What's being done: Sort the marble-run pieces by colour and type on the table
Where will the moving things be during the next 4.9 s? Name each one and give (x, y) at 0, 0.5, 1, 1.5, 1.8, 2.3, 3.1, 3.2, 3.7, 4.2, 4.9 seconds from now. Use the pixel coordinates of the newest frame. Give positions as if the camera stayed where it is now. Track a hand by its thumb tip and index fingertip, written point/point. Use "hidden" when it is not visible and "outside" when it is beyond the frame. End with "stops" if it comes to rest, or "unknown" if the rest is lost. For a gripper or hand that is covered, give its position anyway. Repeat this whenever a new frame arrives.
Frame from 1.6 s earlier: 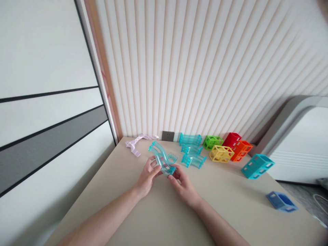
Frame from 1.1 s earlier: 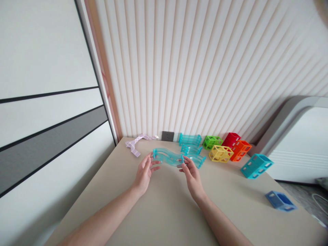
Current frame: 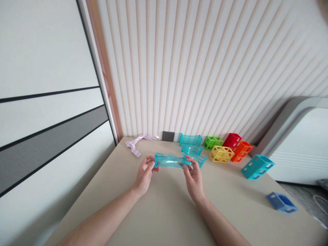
clear teal S-curved tube: (170, 161) (172, 163) (172, 168) (172, 171) (172, 172) (172, 171) (172, 171) (171, 171) (176, 166) (170, 164) (179, 172)
left hand: (154, 161)/(154, 160) (161, 168)/(161, 163) (164, 175)/(161, 167) (167, 180)/(163, 174) (166, 179)/(163, 174) (166, 177)/(162, 173) (167, 178)/(163, 173) (167, 177)/(162, 172) (167, 175)/(162, 159) (163, 168)/(159, 162) (170, 180)/(168, 165)
right hand: (185, 164)/(186, 161) (185, 165)/(192, 155) (181, 168)/(179, 166) (179, 169)/(180, 162) (179, 169)/(181, 163) (179, 169)/(181, 164) (182, 169)/(181, 164) (181, 169)/(181, 164) (187, 162)/(189, 169) (180, 168)/(183, 157) (184, 174)/(176, 165)

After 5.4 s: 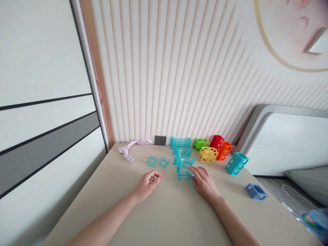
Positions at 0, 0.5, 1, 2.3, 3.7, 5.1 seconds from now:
clear teal square ring tile: (152, 161) (152, 161) (152, 161) (151, 167) (154, 169) (151, 166)
clear teal square ring tile: (164, 162) (164, 162) (164, 162) (162, 167) (160, 168) (154, 168)
left hand: (162, 178)/(161, 180) (156, 176)/(161, 178) (152, 174)/(158, 166) (148, 173)/(151, 171) (157, 173)/(154, 162) (154, 168)/(152, 160)
right hand: (192, 176)/(186, 167) (190, 177)/(185, 167) (189, 179)/(184, 171) (160, 175)/(156, 167) (164, 163)/(162, 163) (157, 170)/(156, 164)

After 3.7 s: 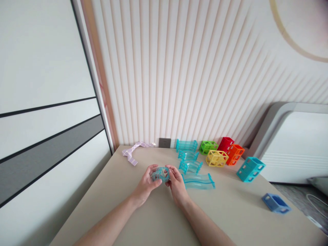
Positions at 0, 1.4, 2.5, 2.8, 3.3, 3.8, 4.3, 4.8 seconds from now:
clear teal square ring tile: (157, 175) (154, 172) (157, 169) (158, 169) (159, 174) (162, 173) (225, 175) (225, 181)
clear teal square ring tile: (164, 174) (158, 173) (159, 171) (160, 171) (160, 175) (163, 174) (225, 177) (225, 183)
left hand: (161, 179)/(158, 167) (158, 174)/(156, 164) (159, 173)/(157, 164) (159, 175)/(157, 166) (161, 177)/(157, 170) (156, 171)/(157, 167) (157, 171)/(159, 171) (158, 173)/(161, 174)
right hand: (169, 169)/(166, 168) (161, 176)/(160, 169) (163, 174)/(161, 166) (163, 176)/(163, 165) (161, 181)/(162, 163) (161, 179)/(164, 162) (219, 176)/(228, 167) (222, 183)/(231, 177)

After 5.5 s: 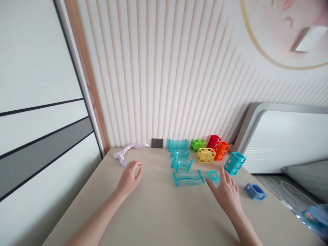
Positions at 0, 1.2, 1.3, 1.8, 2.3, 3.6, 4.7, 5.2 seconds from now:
lilac and white snake twist puzzle: (128, 147) (129, 150) (129, 148) (157, 152) (181, 174) (170, 135) (162, 135) (162, 136)
left hand: (141, 167)/(142, 165) (121, 165)/(124, 157) (123, 163)/(125, 154) (140, 179)/(145, 171) (158, 202)/(165, 188) (161, 138)/(165, 143) (155, 149)/(155, 149) (157, 148)/(157, 149)
right hand: (209, 176)/(220, 165) (157, 189)/(150, 183) (157, 189)/(149, 183) (161, 181)/(157, 171) (175, 181)/(168, 172) unknown

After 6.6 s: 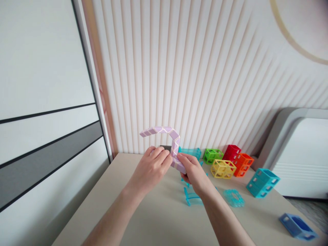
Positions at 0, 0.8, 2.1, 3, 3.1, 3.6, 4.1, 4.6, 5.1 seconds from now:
lilac and white snake twist puzzle: (175, 147) (169, 150) (179, 145) (182, 143) (179, 143) (156, 151) (158, 150) (159, 154) (156, 157)
left hand: (166, 159)/(170, 161) (171, 156)/(171, 159) (178, 165)/(177, 163) (174, 163)/(179, 154) (173, 160)/(173, 151) (165, 151)/(160, 149) (165, 150)/(163, 147) (167, 154)/(164, 157) (164, 151)/(154, 165)
right hand: (176, 152)/(174, 162) (171, 153)/(166, 154) (179, 149)/(177, 164) (184, 146)/(184, 163) (181, 148)/(182, 164) (173, 156)/(169, 163) (171, 159)/(170, 163) (182, 155)/(176, 147) (182, 157)/(174, 150)

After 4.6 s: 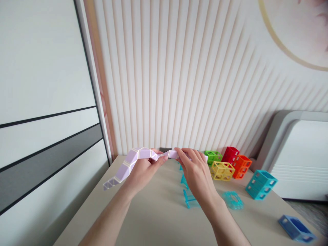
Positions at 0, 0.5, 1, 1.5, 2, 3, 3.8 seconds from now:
lilac and white snake twist puzzle: (158, 156) (156, 160) (161, 154) (165, 153) (165, 148) (163, 158) (169, 154)
left hand: (166, 156)/(163, 159) (163, 153)/(153, 167) (163, 152)/(160, 150) (165, 156)/(167, 147) (160, 151)/(162, 143) (162, 151)/(168, 152) (146, 140)/(152, 144)
right hand: (181, 157)/(175, 150) (181, 159)/(173, 153) (180, 158)/(178, 153) (177, 158)/(178, 156) (177, 158)/(177, 150) (183, 157)/(178, 153) (191, 154)/(185, 149)

